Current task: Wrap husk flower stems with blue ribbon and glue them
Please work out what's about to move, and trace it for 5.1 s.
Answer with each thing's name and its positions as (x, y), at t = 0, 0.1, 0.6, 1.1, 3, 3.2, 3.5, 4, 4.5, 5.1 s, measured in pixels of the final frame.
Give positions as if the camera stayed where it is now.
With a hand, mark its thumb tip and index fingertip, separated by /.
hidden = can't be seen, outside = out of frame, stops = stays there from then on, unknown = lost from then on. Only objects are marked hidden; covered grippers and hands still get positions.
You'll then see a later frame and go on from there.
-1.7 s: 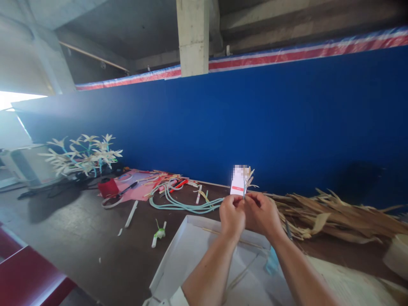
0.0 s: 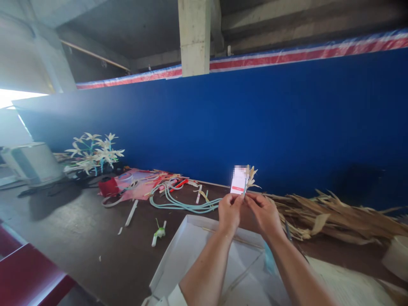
light blue ribbon strip: (268, 257) (268, 257) (268, 257) (265, 249) (262, 248) (267, 245) (270, 248) (272, 250) (273, 249) (270, 245)
left hand: (242, 195)/(243, 198) (243, 195)/(243, 199) (244, 197)/(243, 200) (242, 196)/(243, 200) (246, 200)/(246, 203) (248, 199)/(246, 203) (246, 200)/(245, 203) (244, 201)/(245, 204) (245, 201)/(244, 205) (248, 203)/(244, 208)

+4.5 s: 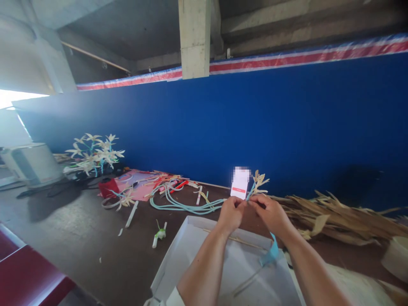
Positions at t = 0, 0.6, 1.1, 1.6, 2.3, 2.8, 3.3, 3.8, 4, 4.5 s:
light blue ribbon strip: (273, 250) (271, 246) (266, 246) (267, 245) (265, 239) stops

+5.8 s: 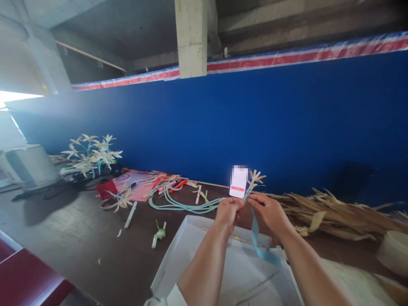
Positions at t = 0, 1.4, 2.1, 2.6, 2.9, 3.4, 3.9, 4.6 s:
light blue ribbon strip: (256, 238) (237, 240) (245, 217) (248, 224) (252, 238) (251, 240) (247, 237) (244, 239)

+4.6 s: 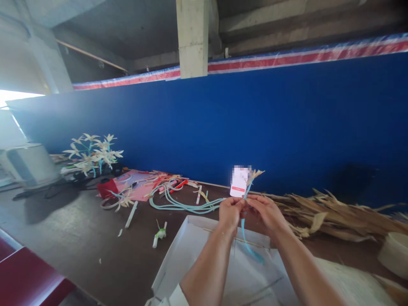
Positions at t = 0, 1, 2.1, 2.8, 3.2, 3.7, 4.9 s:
corn husk flower with thin stem: (250, 182) (250, 182) (244, 182) (238, 187) stops
right hand: (246, 199)/(246, 196) (248, 197)/(246, 196) (245, 201)/(243, 199) (242, 204)/(241, 206) (244, 204)/(244, 208) (246, 206)/(244, 208) (240, 203)/(241, 208)

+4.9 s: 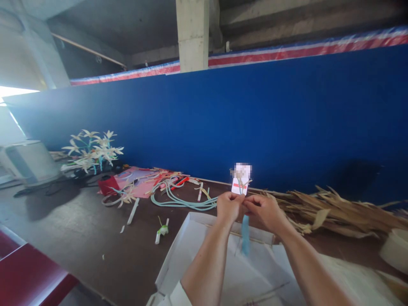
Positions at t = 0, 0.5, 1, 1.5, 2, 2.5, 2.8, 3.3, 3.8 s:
corn husk flower with thin stem: (241, 184) (243, 184) (241, 184) (241, 185) (245, 188) (248, 186) (249, 188) (246, 190) (245, 189)
light blue ribbon strip: (245, 234) (242, 237) (248, 235) (251, 235) (252, 240) (246, 229) stops
left hand: (244, 194)/(243, 199) (248, 194)/(249, 200) (246, 193)/(244, 199) (245, 196)/(244, 202) (249, 201)/(247, 207) (251, 199)/(248, 206) (250, 202)/(247, 207) (248, 203)/(245, 209) (245, 202)/(243, 206)
right hand: (243, 200)/(244, 205) (249, 201)/(247, 203) (245, 199)/(246, 205) (245, 203)/(246, 208) (251, 208)/(252, 213) (252, 206)/(253, 210) (253, 206)/(249, 208) (250, 209)/(248, 210) (248, 207)/(246, 208)

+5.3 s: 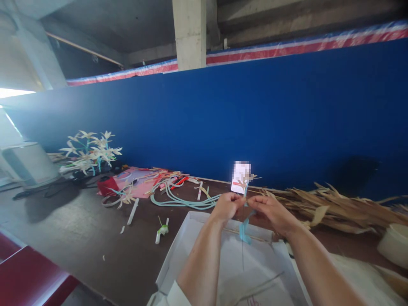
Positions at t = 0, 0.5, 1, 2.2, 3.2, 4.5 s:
left hand: (247, 199)/(244, 203) (246, 198)/(245, 203) (244, 196)/(242, 200) (242, 192)/(240, 198) (243, 191)/(242, 197) (242, 189)/(243, 195)
right hand: (249, 201)/(248, 207) (247, 202)/(247, 207) (245, 201)/(243, 203) (241, 199)/(240, 201) (244, 196)/(245, 201) (244, 196)/(246, 199)

